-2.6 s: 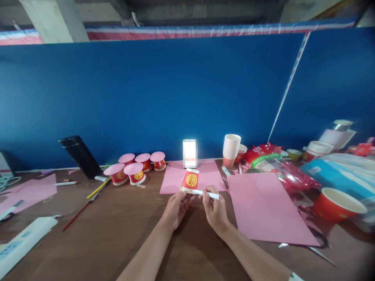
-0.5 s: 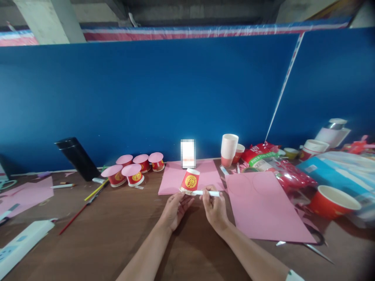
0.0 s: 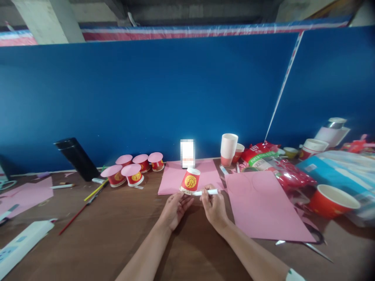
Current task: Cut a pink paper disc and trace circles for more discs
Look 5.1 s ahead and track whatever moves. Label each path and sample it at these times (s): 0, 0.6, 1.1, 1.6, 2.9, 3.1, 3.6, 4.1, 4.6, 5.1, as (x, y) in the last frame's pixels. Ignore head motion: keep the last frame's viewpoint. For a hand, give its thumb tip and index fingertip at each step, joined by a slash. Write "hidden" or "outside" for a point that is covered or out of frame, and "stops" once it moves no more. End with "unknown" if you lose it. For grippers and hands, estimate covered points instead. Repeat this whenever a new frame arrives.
white marker pen: (205, 192) (203, 195) (204, 194) (205, 194) (206, 192) (205, 192) (206, 193) (208, 192) (206, 192) (214, 187)
right hand: (204, 189)/(203, 197) (202, 192)/(200, 197) (204, 191)/(201, 196) (204, 190)/(202, 196) (206, 189)/(204, 195) (205, 189)/(203, 195) (205, 189)/(203, 194) (207, 188)/(205, 194) (206, 188)/(204, 193) (207, 187)/(208, 176)

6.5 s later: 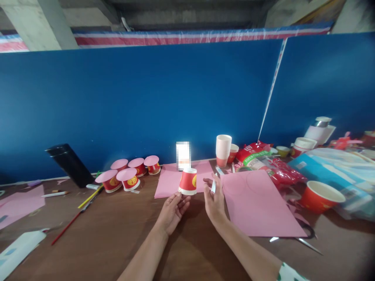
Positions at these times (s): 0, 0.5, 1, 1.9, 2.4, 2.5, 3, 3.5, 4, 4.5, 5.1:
white marker pen: (213, 185) (198, 197) (199, 195) (198, 194) (199, 193) stops
right hand: (205, 185)/(211, 174) (195, 198)/(191, 197) (197, 195)/(192, 195) (196, 194)/(192, 195) (198, 192)/(194, 193) (199, 192)/(194, 193) (200, 191)/(195, 192) stops

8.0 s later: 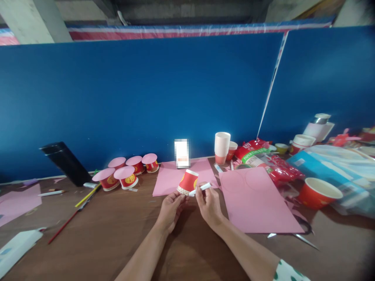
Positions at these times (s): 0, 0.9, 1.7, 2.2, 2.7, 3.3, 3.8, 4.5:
red paper cup with gold emblem: (188, 182) (188, 182) (188, 182) (187, 181) (189, 183) (196, 184) (190, 182) (190, 183)
white marker pen: (200, 189) (202, 187) (202, 187) (205, 188) (205, 183) (209, 184) (213, 181) (201, 190)
left hand: (186, 195)/(186, 192) (185, 195)/(186, 192) (185, 194)/(186, 192) (183, 193)/(182, 191) (178, 195)/(178, 193) (191, 198)/(193, 195) (186, 194)/(187, 195) (189, 197)/(190, 195)
right hand: (199, 188)/(196, 189) (201, 186)/(198, 188) (201, 186)/(198, 188) (203, 185)/(200, 189) (198, 186)/(198, 178) (196, 184)/(206, 176) (203, 181)/(211, 173) (195, 190)/(193, 193)

